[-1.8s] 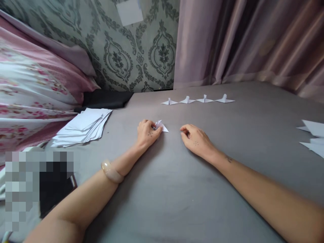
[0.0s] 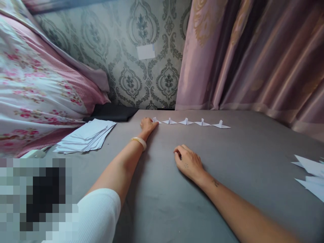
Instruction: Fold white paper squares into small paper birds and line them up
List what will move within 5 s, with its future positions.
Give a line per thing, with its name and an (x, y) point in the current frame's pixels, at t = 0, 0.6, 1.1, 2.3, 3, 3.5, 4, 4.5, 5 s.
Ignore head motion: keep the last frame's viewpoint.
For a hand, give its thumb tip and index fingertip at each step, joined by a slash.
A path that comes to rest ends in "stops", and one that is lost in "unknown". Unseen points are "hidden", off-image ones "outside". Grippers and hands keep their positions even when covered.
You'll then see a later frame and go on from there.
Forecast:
white paper square: (90, 130) (90, 130) (90, 130) (90, 130) (89, 128) (88, 127) (94, 104) (173, 144) (169, 148)
left hand: (157, 122)/(152, 122) (154, 122)/(153, 122) (154, 122)/(153, 122) (90, 130)/(88, 126) unknown
right hand: (178, 153)/(174, 154) (177, 153)/(174, 154) (178, 153)/(174, 155) (176, 153)/(175, 153) (176, 153)/(175, 153) (176, 153)/(175, 153) (176, 153)/(174, 153) (178, 143)/(178, 150) (175, 147)/(175, 150)

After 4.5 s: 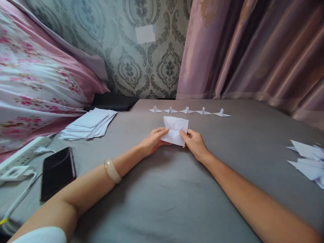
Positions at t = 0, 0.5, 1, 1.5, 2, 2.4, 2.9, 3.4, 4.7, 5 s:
white paper square: (175, 130) (171, 134) (168, 131) (173, 128) stops
left hand: (171, 128)/(172, 132) (167, 133)/(166, 134) (163, 134)/(163, 135) (165, 130)/(169, 128) (165, 130)/(167, 128) (166, 130)/(166, 129) (170, 135)/(171, 133) (168, 132)/(168, 133) (165, 129)/(163, 135) (164, 129)/(161, 135)
right hand: (180, 129)/(180, 136) (177, 133)/(177, 136) (179, 137)/(177, 129) (179, 130)/(181, 136) (178, 130)/(182, 127) (178, 130)/(181, 130) (174, 134)/(175, 133) (175, 133)/(176, 134) (174, 132)/(178, 134) (178, 133)/(177, 135)

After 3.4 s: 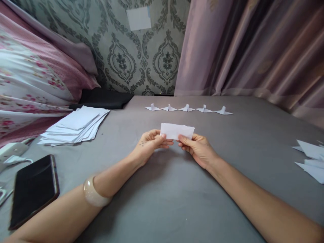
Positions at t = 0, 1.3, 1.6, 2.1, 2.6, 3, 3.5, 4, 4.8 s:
white paper square: (177, 132) (175, 129) (174, 129) (170, 129) (176, 130) (174, 144) (175, 141) (172, 144) (173, 144)
left hand: (169, 135)/(169, 136) (165, 131)/(163, 137) (164, 131)/(161, 137) (160, 129)/(156, 134) (158, 126)/(155, 132) (173, 141)/(172, 135) (168, 140)/(170, 140) (171, 151)/(167, 153) (171, 147)/(165, 150)
right hand: (178, 136)/(178, 137) (176, 134)/(180, 136) (180, 135)/(179, 137) (176, 138)/(175, 138) (183, 138)/(183, 137) (183, 141)/(176, 138) (183, 140)/(178, 141) (177, 151)/(179, 155) (178, 146)/(182, 151)

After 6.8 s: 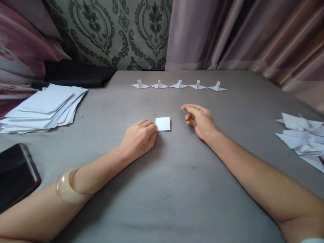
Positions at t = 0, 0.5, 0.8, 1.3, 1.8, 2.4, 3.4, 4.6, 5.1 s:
white paper square: (163, 124) (162, 123) (162, 123) (163, 124) (162, 123) (163, 124) (161, 126) (152, 125) (162, 121)
left hand: (151, 131)/(154, 135) (149, 127)/(154, 125) (149, 127)/(153, 125) (155, 133)/(162, 132) (156, 136)/(161, 132) (151, 131)/(154, 134) (157, 122)/(161, 114) (144, 105)/(149, 115) (151, 107)/(162, 116)
right hand: (186, 107)/(184, 108) (173, 119)/(170, 112) (173, 126)/(168, 112) (169, 123)/(168, 114) (167, 126)/(165, 127) (168, 126)/(169, 119) (174, 127)/(166, 124) (167, 129)/(162, 122) (166, 121)/(167, 119)

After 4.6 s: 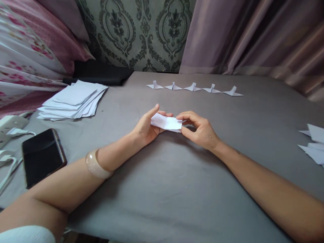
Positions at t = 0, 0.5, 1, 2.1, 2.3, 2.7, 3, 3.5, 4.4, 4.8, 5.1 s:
white paper square: (167, 123) (177, 120) (178, 121) (169, 118) (170, 117) (173, 118) stops
left hand: (162, 104)/(165, 114) (170, 105)/(178, 115) (176, 122)/(174, 114) (172, 135)/(172, 131) (170, 130)/(170, 133) (173, 125)/(169, 128) (173, 124)/(169, 126) (173, 124)/(169, 126) (173, 124)/(169, 125) (171, 124)/(168, 124) (169, 124)/(169, 124)
right hand: (181, 129)/(177, 121) (180, 121)/(181, 119) (187, 113)/(188, 110) (180, 134)/(178, 130) (181, 133)/(179, 131) (182, 129)/(182, 132) (183, 127)/(183, 131) (183, 127)/(184, 132) (188, 127)/(189, 126) (181, 128)/(178, 126) (175, 128)/(178, 126)

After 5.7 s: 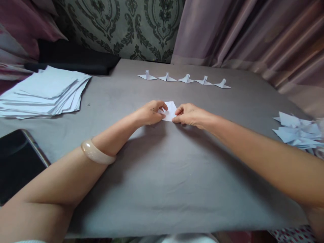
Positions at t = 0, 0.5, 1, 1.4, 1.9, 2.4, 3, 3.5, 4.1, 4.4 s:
left hand: (165, 116)/(168, 112) (162, 122)/(169, 119) (160, 117)/(166, 118) (166, 112)/(170, 95) (167, 117)/(169, 119) (164, 121)/(170, 124) (164, 120)/(173, 125) (164, 119)/(177, 122) (164, 118)/(180, 124) (166, 119)/(183, 124)
right hand: (174, 122)/(176, 117) (180, 123)/(175, 122) (181, 126)/(172, 124) (182, 127)/(170, 122) (181, 126)/(170, 123) (185, 121)/(183, 119) (182, 118)/(182, 116) (182, 118)/(183, 115) (184, 121)/(183, 118) (188, 116)/(185, 114)

